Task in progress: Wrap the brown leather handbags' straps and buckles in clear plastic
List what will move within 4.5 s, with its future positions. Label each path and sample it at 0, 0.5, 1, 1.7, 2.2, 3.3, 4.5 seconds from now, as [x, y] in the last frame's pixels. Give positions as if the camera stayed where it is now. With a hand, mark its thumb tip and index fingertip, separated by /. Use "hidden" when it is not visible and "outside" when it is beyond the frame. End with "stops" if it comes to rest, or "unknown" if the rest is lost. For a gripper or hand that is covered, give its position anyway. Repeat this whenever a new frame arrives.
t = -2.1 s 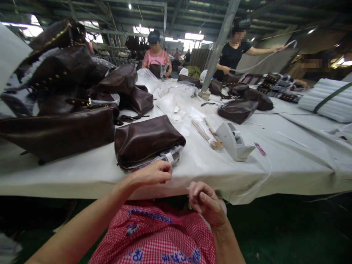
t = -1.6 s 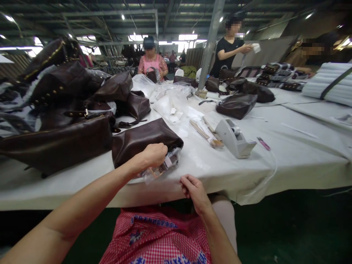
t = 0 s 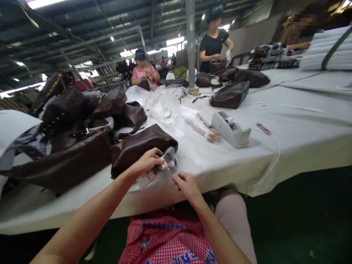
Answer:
brown leather handbag: [143, 150] [142, 154] [141, 156] [141, 162] [144, 161] stops
left hand: [164, 162]/[164, 157] [160, 169]/[162, 168] [156, 173]/[163, 171] [155, 178]/[163, 178] [157, 179]/[165, 181] [154, 170]/[161, 172] [163, 199]/[168, 201]
right hand: [174, 176]/[173, 183] [162, 172]/[163, 175] [162, 177]/[164, 177] [167, 183]/[172, 196] [168, 184]/[173, 200] [167, 182]/[171, 192] [167, 181]/[168, 191]

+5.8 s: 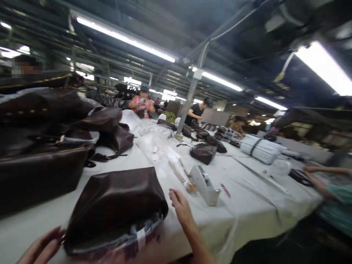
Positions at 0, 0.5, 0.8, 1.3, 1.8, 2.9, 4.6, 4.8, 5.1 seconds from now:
brown leather handbag: [118, 209] [134, 190] [228, 170] [244, 163] stops
right hand: [171, 203]/[171, 202] [175, 208]/[167, 209] [268, 186]/[257, 188] [219, 203]/[219, 204] [188, 217]/[186, 215] [189, 197]/[185, 196] [217, 197]/[229, 194] [210, 195]/[217, 194] [208, 196]/[215, 198]

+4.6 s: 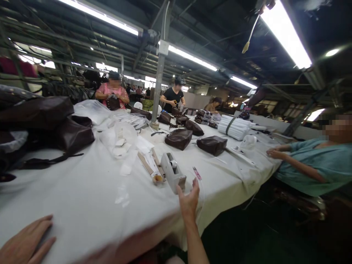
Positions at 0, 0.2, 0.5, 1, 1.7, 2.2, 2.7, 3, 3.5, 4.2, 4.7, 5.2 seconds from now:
right hand: [180, 186]/[193, 180] [176, 184]/[184, 181] [173, 186]/[181, 186] [175, 186]/[182, 186] [182, 165]/[180, 166] [176, 164]/[176, 165] [176, 164]/[176, 166] [176, 164]/[176, 166] [176, 164]/[176, 165] [177, 164]/[177, 162] [176, 159]/[175, 158] [177, 165]/[175, 165]

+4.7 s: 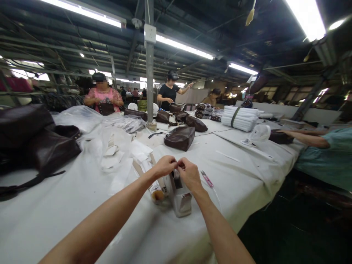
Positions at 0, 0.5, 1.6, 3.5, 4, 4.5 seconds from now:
left hand: [176, 165]/[176, 168] [148, 195]/[153, 194] [106, 232]/[113, 236] unknown
right hand: [179, 167]/[177, 166] [180, 175]/[178, 176] [196, 225]/[195, 228] unknown

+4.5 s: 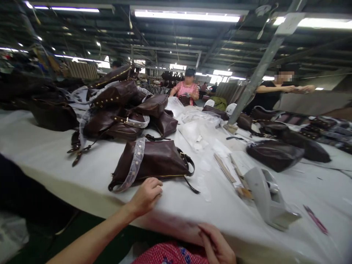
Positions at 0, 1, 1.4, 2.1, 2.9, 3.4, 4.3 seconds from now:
brown leather handbag: [151, 161] [152, 160] [154, 156] [154, 160] [157, 161] [158, 164] [159, 164]
left hand: [161, 193]/[162, 197] [141, 177]/[146, 178] [141, 171]/[147, 170] [190, 248]/[187, 237] [187, 248]/[190, 217] [191, 243]/[199, 238] [195, 230]/[201, 231]
right hand: [202, 230]/[199, 225] [190, 154]/[190, 152] [204, 200]/[206, 189] [190, 233]/[193, 203] [207, 234]/[206, 225] [206, 254]/[202, 251] outside/[209, 259]

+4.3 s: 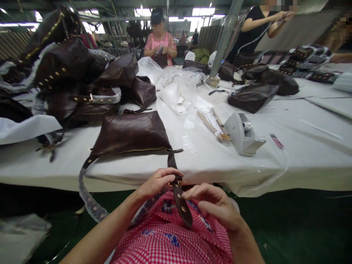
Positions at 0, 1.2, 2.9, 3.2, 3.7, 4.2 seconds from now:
brown leather handbag: [132, 134] [130, 131] [133, 134] [129, 135] [133, 122] [132, 124]
left hand: [178, 178]/[183, 177] [167, 181]/[170, 187] [139, 186]/[136, 192] [135, 157]/[138, 145] [143, 137]/[150, 134] [170, 139]/[170, 139]

